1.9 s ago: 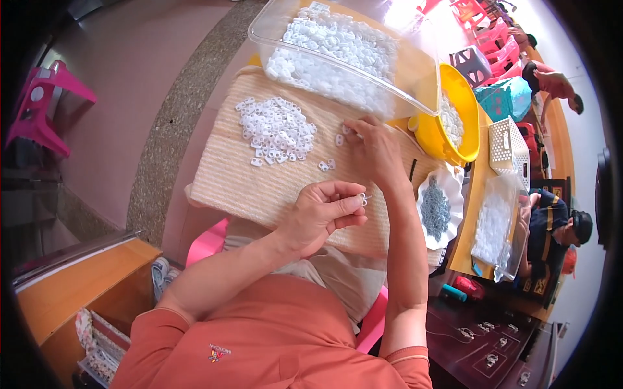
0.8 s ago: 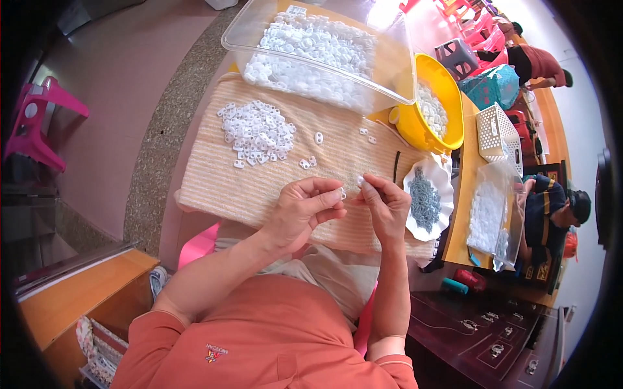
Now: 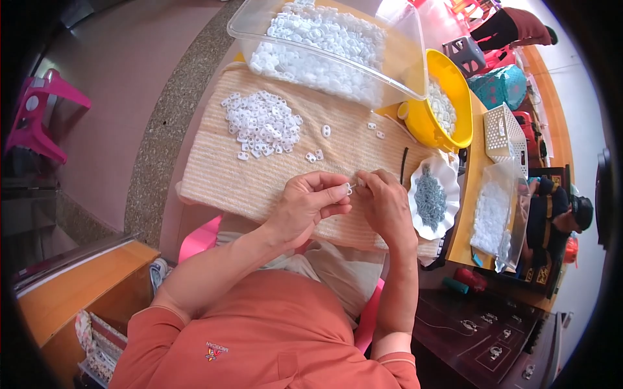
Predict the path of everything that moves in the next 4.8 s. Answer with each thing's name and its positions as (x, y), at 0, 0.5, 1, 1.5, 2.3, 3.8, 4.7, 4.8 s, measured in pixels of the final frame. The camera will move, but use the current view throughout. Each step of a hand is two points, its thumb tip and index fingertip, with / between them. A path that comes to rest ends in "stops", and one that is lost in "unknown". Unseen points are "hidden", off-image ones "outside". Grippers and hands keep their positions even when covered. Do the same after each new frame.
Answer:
small white plastic insert: (348, 189) (348, 190) (350, 195) (350, 197) (351, 199) (356, 202) hidden hidden
white oval two-hole plastic housing: (361, 182) (364, 192) (363, 194) (362, 196) (357, 199) (358, 201) hidden hidden
left hand: (340, 188)/(345, 181) (341, 189)/(345, 183) (343, 193)/(346, 189) (344, 196)/(347, 190) (347, 198)/(349, 190) (350, 200)/(348, 201) (355, 205)/(355, 208) (356, 207)/(356, 210)
right hand: (368, 191)/(362, 176) (362, 200)/(363, 182) (360, 201)/(362, 185) (362, 203)/(361, 186) (357, 208)/(355, 189) (351, 215)/(352, 193) (440, 154)/(443, 152) (464, 128)/(470, 123)

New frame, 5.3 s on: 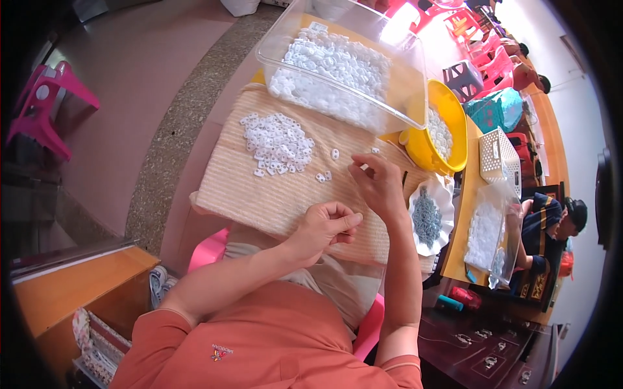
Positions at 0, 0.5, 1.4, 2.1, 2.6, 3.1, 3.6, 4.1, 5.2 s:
small white plastic insert: (328, 176) (328, 176) hidden (359, 226) (359, 231) stops
left hand: (357, 216)/(354, 219) (357, 216)/(353, 218) (350, 210)/(349, 213) (357, 219)/(359, 223) (356, 225)/(357, 228) (357, 226)/(359, 228) (357, 227)/(358, 230) (360, 230)/(359, 229) (362, 236)/(362, 232)
right hand: (357, 169)/(359, 158) (343, 162)/(346, 157) (342, 186)/(342, 180) (368, 235)/(377, 223) (407, 242)/(419, 232) (406, 242)/(416, 236) (408, 242)/(411, 239) (393, 243)/(397, 239) (364, 241)/(364, 238)

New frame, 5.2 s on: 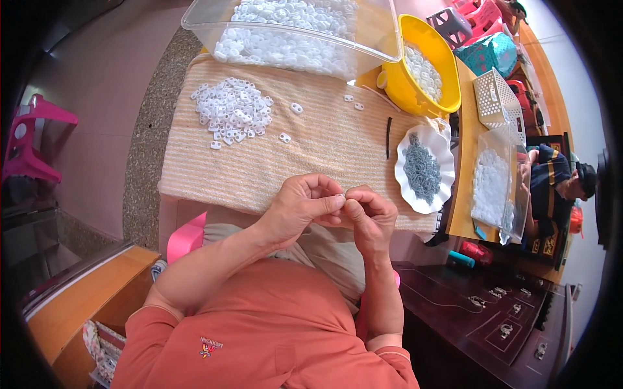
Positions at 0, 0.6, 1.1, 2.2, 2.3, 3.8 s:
small white plastic insert: (344, 195) (343, 194) (343, 195) (343, 199) (343, 198) (337, 173)
tiny metal spring: hidden (348, 195) (348, 196) (347, 197) (347, 196) (342, 171)
left hand: (341, 198)/(342, 193) (340, 194)/(343, 188) (339, 196)/(344, 188) (340, 201)/(345, 193) (341, 201)/(345, 194) (326, 176)/(331, 166)
right hand: (347, 203)/(347, 200) (351, 197)/(349, 192) (353, 198)/(350, 193) (350, 199)/(346, 198) (350, 199)/(345, 199) (302, 113)/(305, 106)

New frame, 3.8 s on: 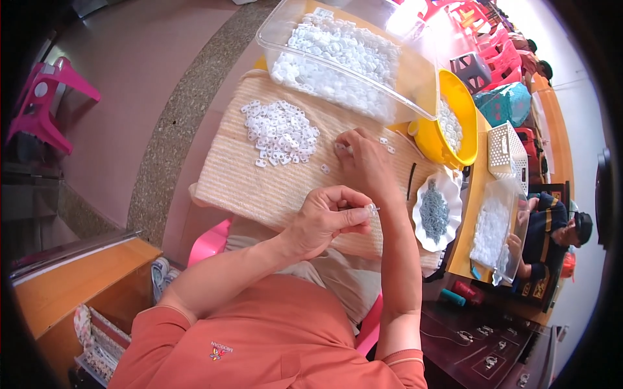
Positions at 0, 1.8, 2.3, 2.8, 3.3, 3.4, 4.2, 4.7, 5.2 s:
white oval two-hole plastic housing: (341, 147) (377, 205) (375, 207) (374, 210) (374, 211) stops
right hand: (342, 148)/(345, 141) (373, 209)/(374, 197) (370, 215)/(372, 199) (370, 220)/(371, 201) (369, 220)/(371, 202) (369, 221)/(371, 202) (365, 225)/(366, 207) stops

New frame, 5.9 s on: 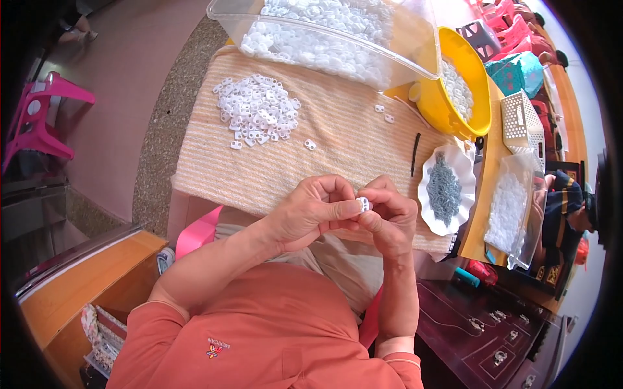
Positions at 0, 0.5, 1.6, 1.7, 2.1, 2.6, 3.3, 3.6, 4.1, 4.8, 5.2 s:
small white plastic insert: (388, 118) (388, 118) (388, 118) (388, 118) hidden hidden (363, 204) stops
left hand: (355, 202)/(353, 203) (357, 203)/(354, 206) (358, 199)/(358, 199) (356, 197)/(356, 197) (358, 197)/(359, 199) (354, 191)/(356, 192) (360, 208)/(366, 199) (358, 206)/(364, 197) unknown
right hand: (356, 217)/(358, 192) (356, 212)/(357, 196) (420, 143)/(424, 134) (399, 147)/(402, 137) (397, 127)/(397, 117) (387, 148)/(388, 145) (371, 202)/(369, 195) (407, 206)/(412, 204) (427, 198)/(433, 192) (424, 199)/(431, 192) (418, 197)/(425, 194)

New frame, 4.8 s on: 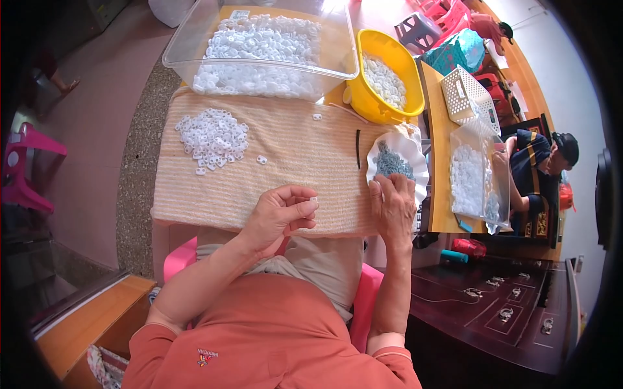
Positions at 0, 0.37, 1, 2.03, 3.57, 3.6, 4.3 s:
right hand: (375, 185)/(381, 178) (369, 185)/(376, 181) (386, 187)/(387, 184) (324, 202)/(321, 199) (325, 205)/(322, 202) stops

